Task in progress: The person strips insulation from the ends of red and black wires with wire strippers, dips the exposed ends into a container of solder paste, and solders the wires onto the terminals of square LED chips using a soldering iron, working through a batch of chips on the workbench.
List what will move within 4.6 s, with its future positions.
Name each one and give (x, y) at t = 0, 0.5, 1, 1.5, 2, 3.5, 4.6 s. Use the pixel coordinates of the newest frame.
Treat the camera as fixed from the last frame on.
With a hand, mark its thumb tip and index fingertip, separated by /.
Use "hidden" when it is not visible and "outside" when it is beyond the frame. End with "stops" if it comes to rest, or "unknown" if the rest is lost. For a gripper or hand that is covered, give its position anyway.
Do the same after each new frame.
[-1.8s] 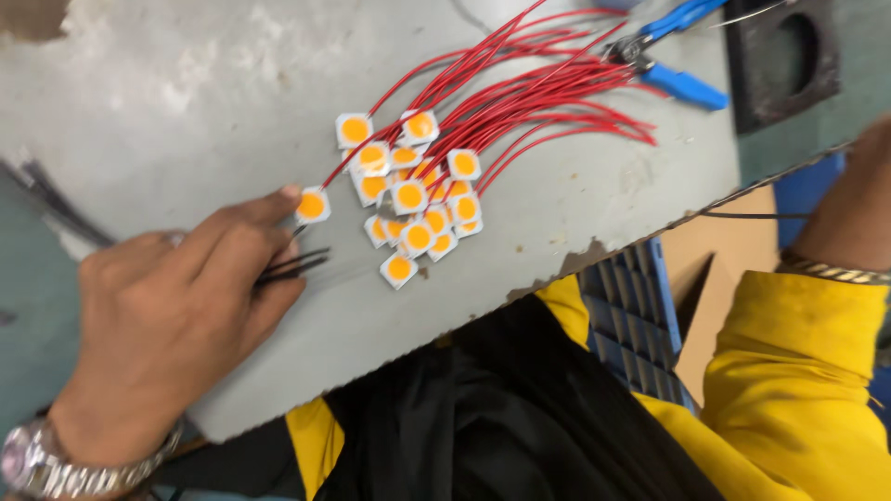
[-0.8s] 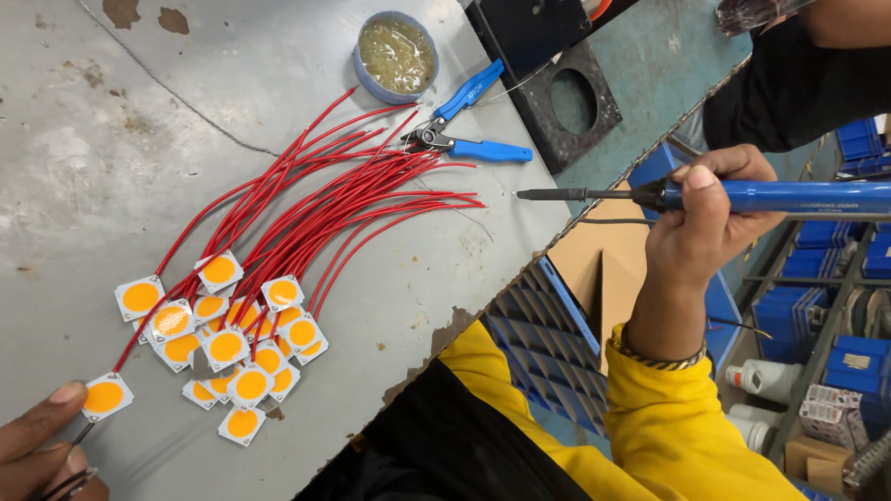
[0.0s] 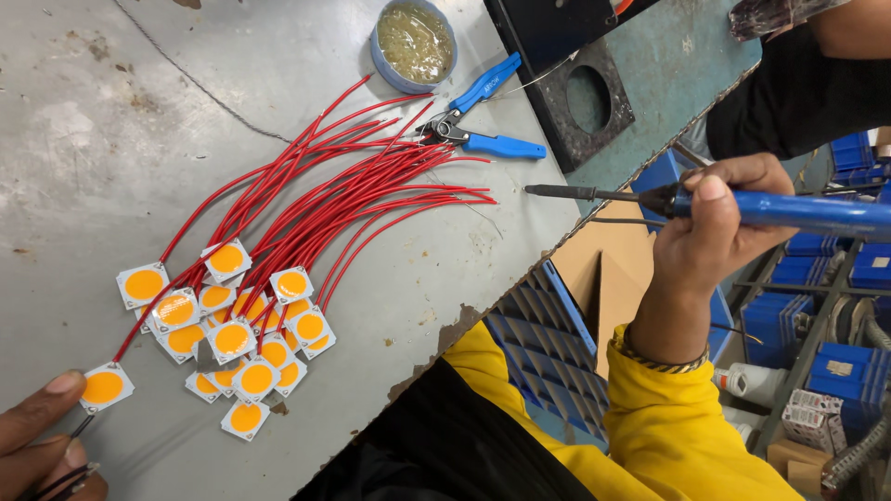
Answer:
blue soldering iron: (703, 203) (702, 222) (699, 223) (700, 225) (701, 194) (420, 246) (302, 361)
square LED chip with red lead: (104, 387) (103, 387) (102, 389) (100, 390) (102, 388) (157, 328) (150, 335)
small bunch of black wires: (67, 482) (65, 485) (62, 488) (59, 491) (62, 488) (0, 440) outside
left hand: (74, 422)/(79, 431) (78, 420)/(80, 408) (93, 427)/(103, 367) (89, 420)/(96, 358) (96, 415)/(98, 355) (143, 395)/(102, 396) (126, 413)/(109, 421)
right hand: (716, 184)/(725, 187) (713, 202)/(728, 202) (714, 205)/(728, 205) (713, 206)/(732, 206) (728, 169)/(722, 183) (460, 239)/(452, 233) (281, 371)/(287, 333)

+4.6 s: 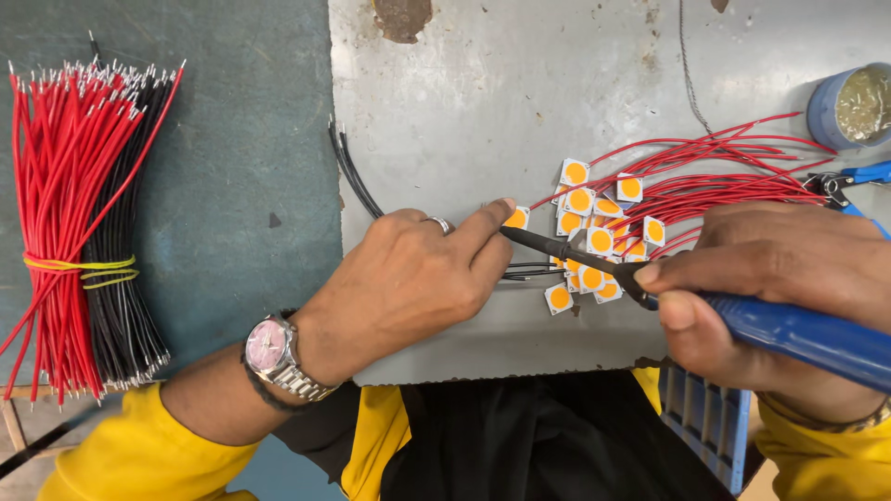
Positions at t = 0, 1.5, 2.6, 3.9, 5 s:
blue soldering iron: (682, 296) (604, 147) (764, 141) (702, 242) (733, 243)
square LED chip with red lead: (515, 218) (500, 101) (513, 108) stops
square LED chip with red lead: (575, 173) (526, 190) stops
small bunch of black wires: (404, 234) (378, 190) (395, 204) (385, 188) (385, 187)
left hand: (465, 256)/(461, 255) (472, 191)/(470, 163) (481, 230)/(478, 215) (486, 232)/(475, 213) (487, 229)/(489, 198)
right hand: (667, 293)/(676, 271) (592, 209)/(587, 178) (787, 195)/(790, 151) (712, 229)/(717, 219) (763, 244)/(763, 235)

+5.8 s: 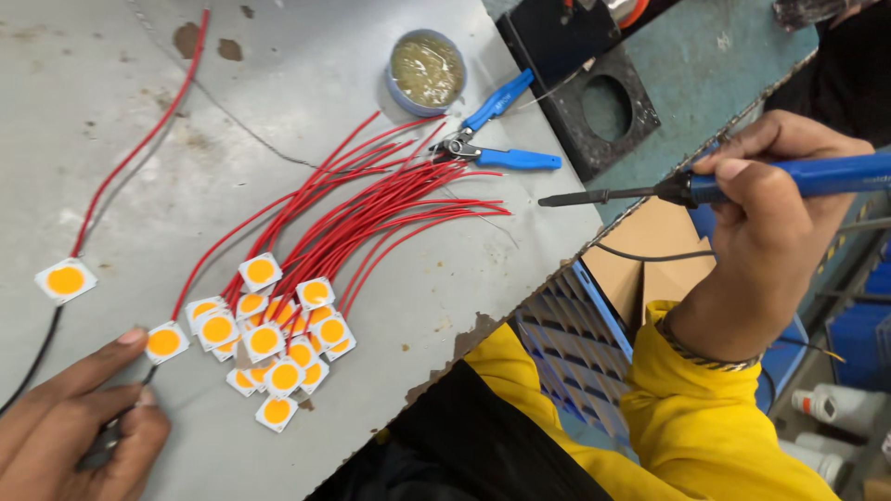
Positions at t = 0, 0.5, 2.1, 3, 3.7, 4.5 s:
blue soldering iron: (713, 186) (712, 186) hidden (249, 231) (351, 192) (419, 265)
square LED chip with red lead: (164, 342) (153, 349) (126, 257) (94, 248) stops
square LED chip with red lead: hidden hidden (215, 293) (221, 295) (253, 286) (255, 282)
small bunch of black wires: (97, 445) (86, 453) outside (93, 382) (119, 360) (123, 358)
left hand: (146, 391)/(137, 396) (133, 396)/(118, 409) (92, 337)/(75, 322) (213, 341)/(195, 332) (242, 335)/(222, 297) (262, 326)/(234, 293)
right hand: (750, 163)/(742, 163) (737, 165)/(719, 167) unknown

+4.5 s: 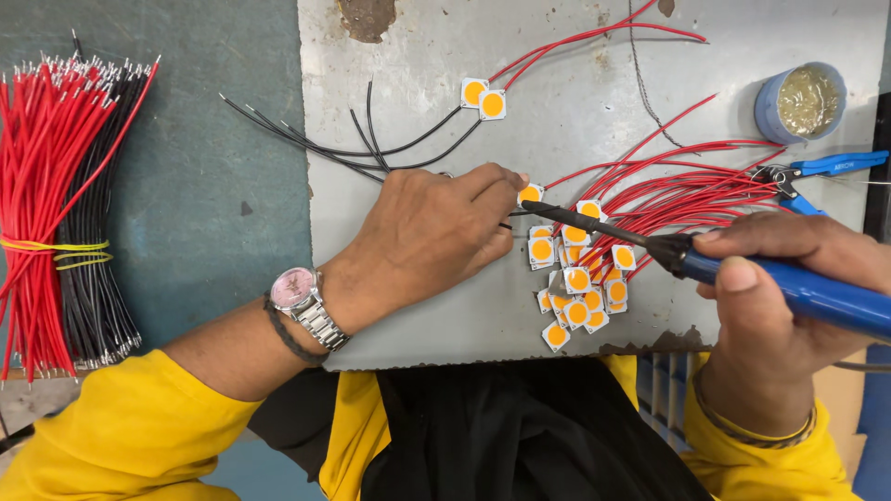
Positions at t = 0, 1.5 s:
blue soldering iron: (703, 263) (792, 228)
right hand: (729, 258)/(724, 250) (884, 252)/(837, 237)

